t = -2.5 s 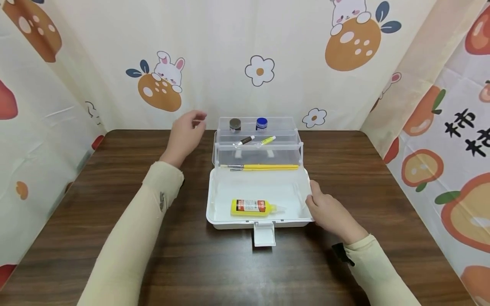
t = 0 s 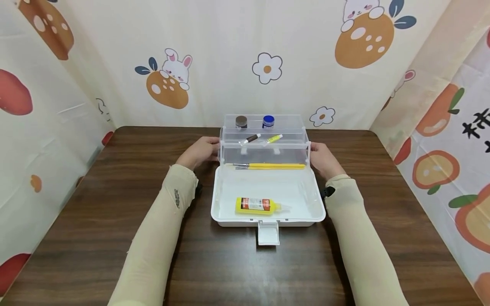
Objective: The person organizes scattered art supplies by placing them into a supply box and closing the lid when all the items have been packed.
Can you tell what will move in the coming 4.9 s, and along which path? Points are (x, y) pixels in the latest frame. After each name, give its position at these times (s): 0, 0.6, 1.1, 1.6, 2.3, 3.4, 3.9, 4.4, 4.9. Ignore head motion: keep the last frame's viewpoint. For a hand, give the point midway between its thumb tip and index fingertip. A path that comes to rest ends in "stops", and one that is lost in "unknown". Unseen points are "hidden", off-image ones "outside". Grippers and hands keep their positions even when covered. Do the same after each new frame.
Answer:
white plastic supply box with clear lid: (266, 174) (267, 173) (263, 166) stops
left hand: (224, 143) (222, 131) (216, 119) (214, 118) (212, 133) (219, 159) (226, 165) (239, 167) (259, 178)
right hand: (302, 147) (305, 138) (309, 126) (316, 113) (316, 125) (305, 155) (302, 162) (301, 163) (278, 174)

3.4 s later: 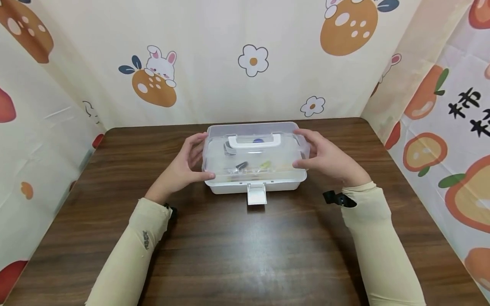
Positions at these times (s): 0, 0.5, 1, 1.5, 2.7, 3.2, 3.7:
left hand: (208, 155) (215, 161) (229, 162) (249, 172) (255, 159) (256, 162) (255, 168)
right hand: (294, 147) (291, 154) (291, 154) (269, 167) (262, 157) (263, 160) (264, 167)

